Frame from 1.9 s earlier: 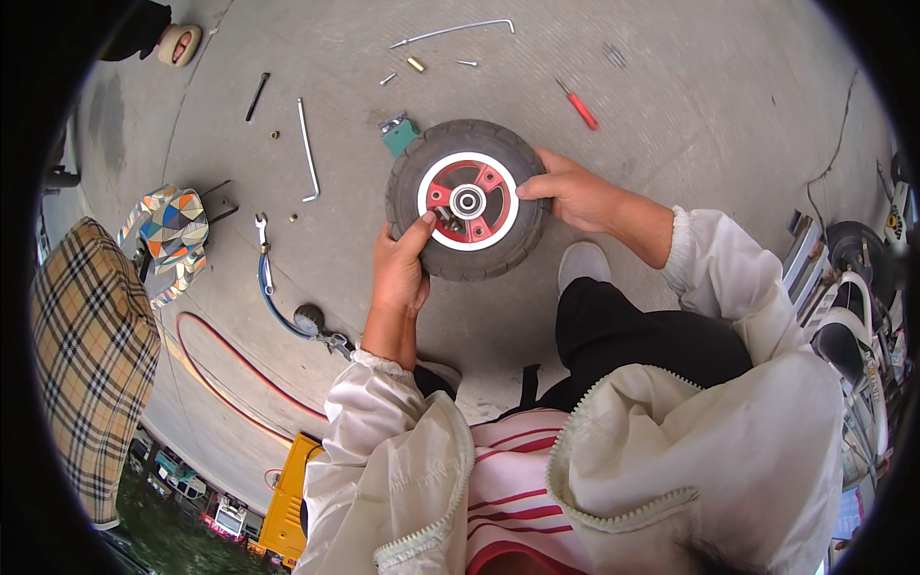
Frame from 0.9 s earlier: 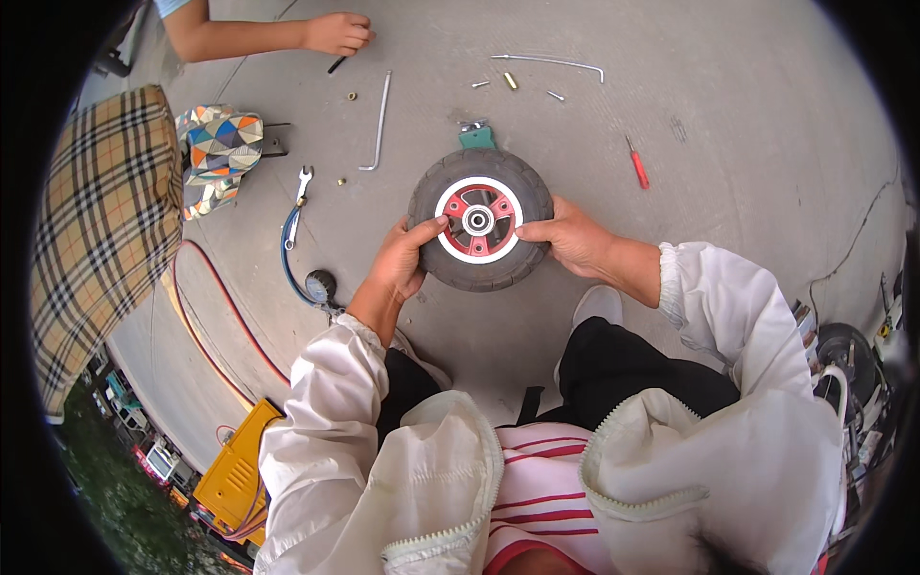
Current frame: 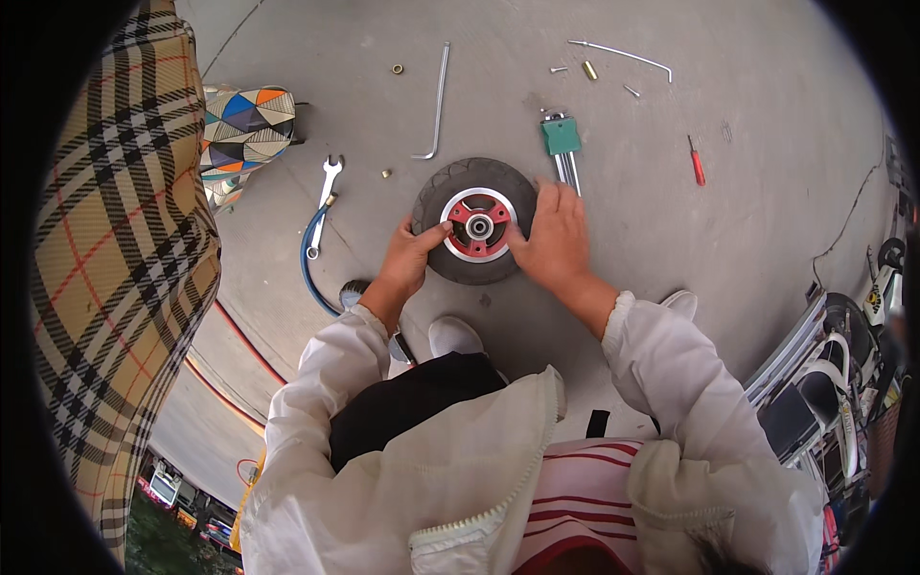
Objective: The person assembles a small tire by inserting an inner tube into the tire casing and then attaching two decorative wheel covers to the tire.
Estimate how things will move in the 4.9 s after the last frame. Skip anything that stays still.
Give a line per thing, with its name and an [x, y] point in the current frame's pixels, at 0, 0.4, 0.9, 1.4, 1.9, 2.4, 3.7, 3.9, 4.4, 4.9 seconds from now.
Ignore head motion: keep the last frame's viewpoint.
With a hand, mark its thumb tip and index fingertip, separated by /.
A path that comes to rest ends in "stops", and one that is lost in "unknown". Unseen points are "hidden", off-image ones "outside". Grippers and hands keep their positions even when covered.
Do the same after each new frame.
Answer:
small black tire with red and silver hub: [477, 223] [477, 220] [475, 216] [481, 213] [483, 208] [466, 172] [447, 183] [465, 193] [463, 205] [493, 226]
left hand: [447, 224]/[438, 207] [445, 215]/[441, 204] [446, 208]/[442, 198] [449, 206]/[447, 199] [443, 202]/[438, 188] [403, 175]/[430, 148] [410, 170]/[458, 145] [438, 175]/[482, 154] [437, 198]/[471, 174] [453, 208]/[478, 199]
right hand: [520, 217]/[544, 177] [472, 239]/[486, 220] [470, 233]/[489, 216] [516, 213]/[508, 206] [523, 208]/[519, 194] [534, 179]/[503, 165] [498, 217]/[543, 141] [483, 236]/[490, 171] [476, 239]/[493, 191] [502, 261]/[519, 219]

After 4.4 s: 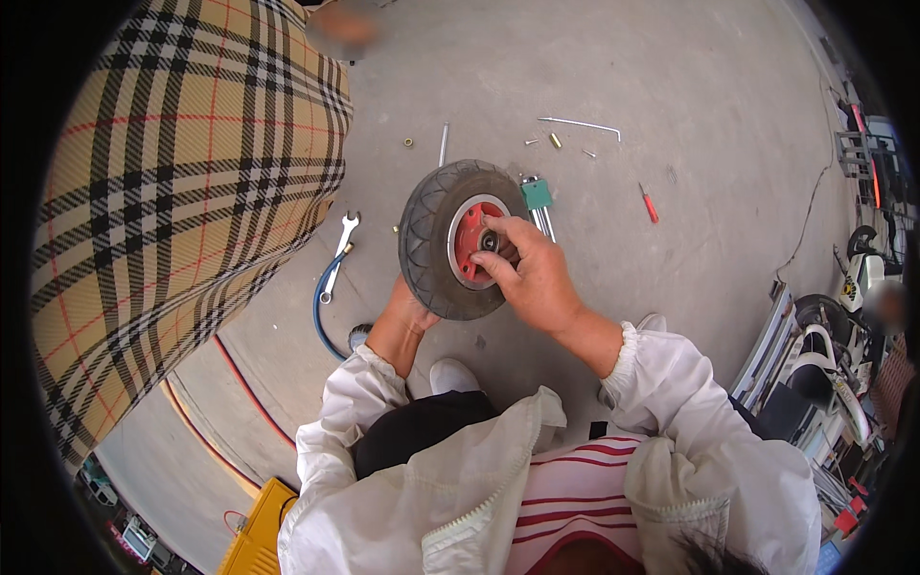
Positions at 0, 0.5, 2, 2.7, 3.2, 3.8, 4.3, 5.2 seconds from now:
small black tire with red and silver hub: [467, 240] [489, 260] stops
left hand: [446, 236]/[470, 220] [456, 249]/[474, 244] [457, 260]/[426, 264] [503, 257]/[477, 265] [497, 251]/[478, 265] [497, 248]/[479, 266] [484, 258]/[477, 266] [484, 258]/[479, 266]
right hand: [479, 261]/[490, 226] [498, 283]/[508, 252] [484, 275]/[490, 253] [510, 239]/[514, 205] [512, 242]/[510, 206] [504, 230]/[494, 203] [507, 256]/[503, 247] [525, 266]/[539, 255]

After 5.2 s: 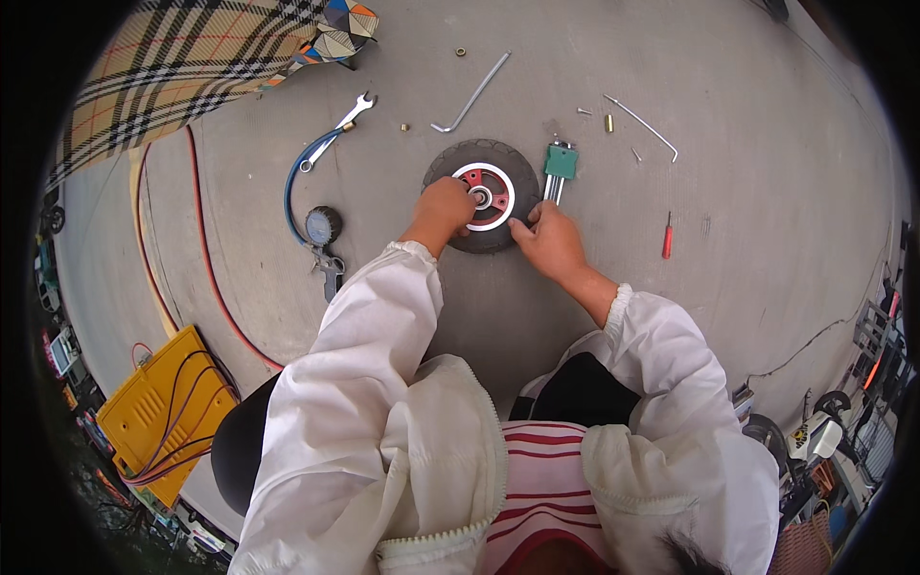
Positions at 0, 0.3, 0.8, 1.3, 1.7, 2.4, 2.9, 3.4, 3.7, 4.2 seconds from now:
left hand: [478, 199]/[470, 205] [471, 194]/[460, 197] [455, 206]/[419, 185] [441, 212]/[416, 212] [473, 248]/[454, 204] [455, 221]/[438, 224] [456, 219]/[439, 224] [462, 214]/[429, 218] [454, 206]/[410, 199] [488, 208]/[472, 188]
right hand: [514, 226]/[535, 224] [483, 246]/[495, 267] [471, 191]/[451, 162] [499, 236]/[498, 208] [497, 255]/[493, 217] [476, 207]/[474, 203] [475, 211]/[475, 207] [475, 209]/[465, 199] [529, 200]/[542, 166] [518, 202]/[541, 169]

